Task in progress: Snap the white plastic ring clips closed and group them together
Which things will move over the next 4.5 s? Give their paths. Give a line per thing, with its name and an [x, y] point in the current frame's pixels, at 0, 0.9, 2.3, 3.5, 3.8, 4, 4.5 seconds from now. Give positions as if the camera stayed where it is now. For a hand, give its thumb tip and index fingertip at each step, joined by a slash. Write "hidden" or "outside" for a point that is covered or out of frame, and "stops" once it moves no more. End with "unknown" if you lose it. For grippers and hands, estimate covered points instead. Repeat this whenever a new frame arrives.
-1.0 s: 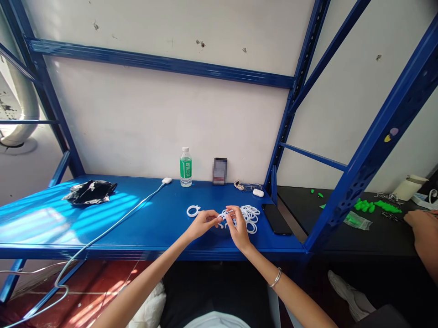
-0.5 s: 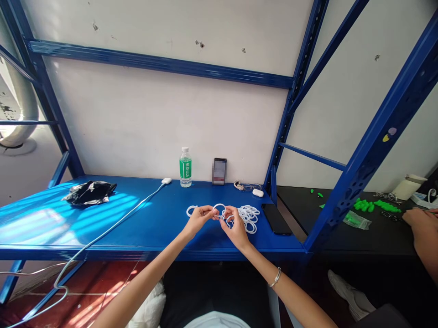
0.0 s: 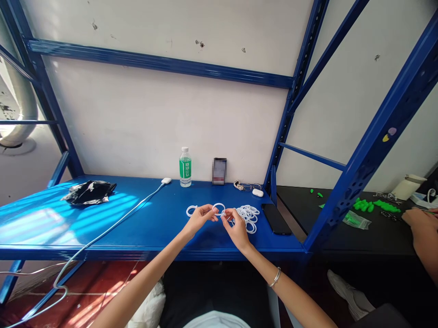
white plastic ring clip: [219, 210] [219, 214] [217, 214] stops
left hand: [218, 208]/[219, 212] [219, 209]/[218, 217] [224, 218]/[224, 208] [222, 221]/[222, 209] [224, 223]/[223, 211] [225, 221]/[225, 212] [221, 215]/[221, 223]

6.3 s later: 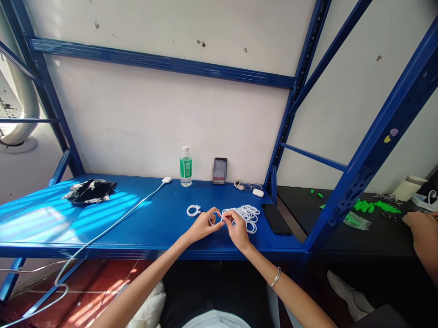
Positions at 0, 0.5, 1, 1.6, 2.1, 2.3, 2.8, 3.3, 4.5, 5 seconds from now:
left hand: [225, 222]/[222, 217] [225, 225]/[222, 218] [221, 219]/[220, 207] [220, 217]/[219, 204] [220, 218]/[220, 206] [221, 218]/[220, 206] [222, 220]/[221, 209] [222, 220]/[221, 210] [221, 220]/[221, 210] [222, 220]/[221, 214]

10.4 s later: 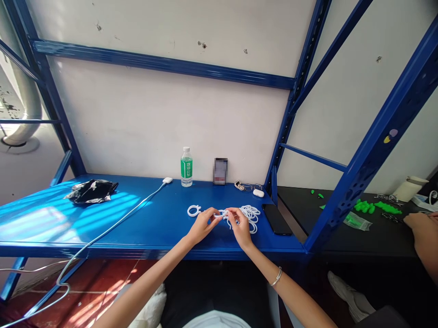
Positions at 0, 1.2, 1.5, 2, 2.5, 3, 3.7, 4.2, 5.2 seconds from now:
left hand: [221, 216]/[220, 217] [216, 208]/[213, 221] stops
right hand: [229, 212]/[226, 211] [226, 213]/[223, 210] [226, 214]/[223, 213] [225, 215]/[223, 215] [225, 215]/[224, 218] [225, 216]/[224, 220] [226, 215]/[224, 212] [226, 215]/[225, 217] [225, 216]/[225, 218]

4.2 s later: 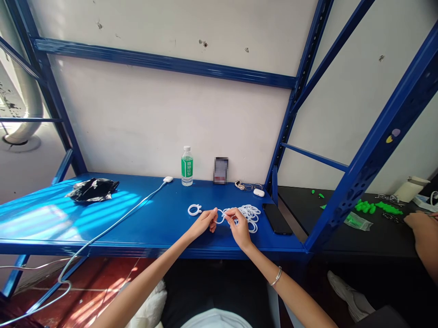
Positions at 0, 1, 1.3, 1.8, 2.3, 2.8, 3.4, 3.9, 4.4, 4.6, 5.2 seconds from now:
white plastic ring clip: [219, 216] [219, 216] [219, 216] [219, 216] [219, 217] [219, 218] [217, 217] [223, 221] [222, 222] [221, 221] [223, 224]
left hand: [219, 208]/[215, 221] [219, 208]/[214, 221] [219, 208]/[214, 221] [220, 209]/[218, 220] [224, 216]/[223, 215] [226, 221]/[223, 216] [224, 221]/[221, 215] [225, 216]/[223, 224] [224, 216]/[224, 224] [222, 214]/[221, 223] [224, 216]/[212, 227]
right hand: [226, 214]/[225, 216] [226, 215]/[225, 217] [226, 214]/[224, 215] [226, 214]/[224, 213] [225, 214]/[225, 216] [226, 215]/[225, 217] [225, 216]/[223, 213] [226, 214]/[219, 209] [226, 215]/[219, 211] [224, 217]/[219, 214] [227, 226]/[223, 219]

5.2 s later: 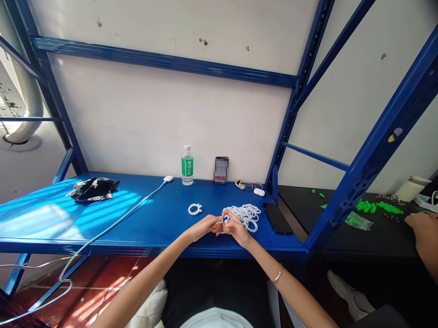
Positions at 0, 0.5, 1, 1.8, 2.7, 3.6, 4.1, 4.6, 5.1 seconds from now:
left hand: [224, 215]/[212, 226] [223, 213]/[220, 221] [222, 213]/[223, 212] [223, 215]/[223, 215] [224, 215]/[224, 216] stops
right hand: [227, 225]/[223, 218] [224, 215]/[220, 214] stops

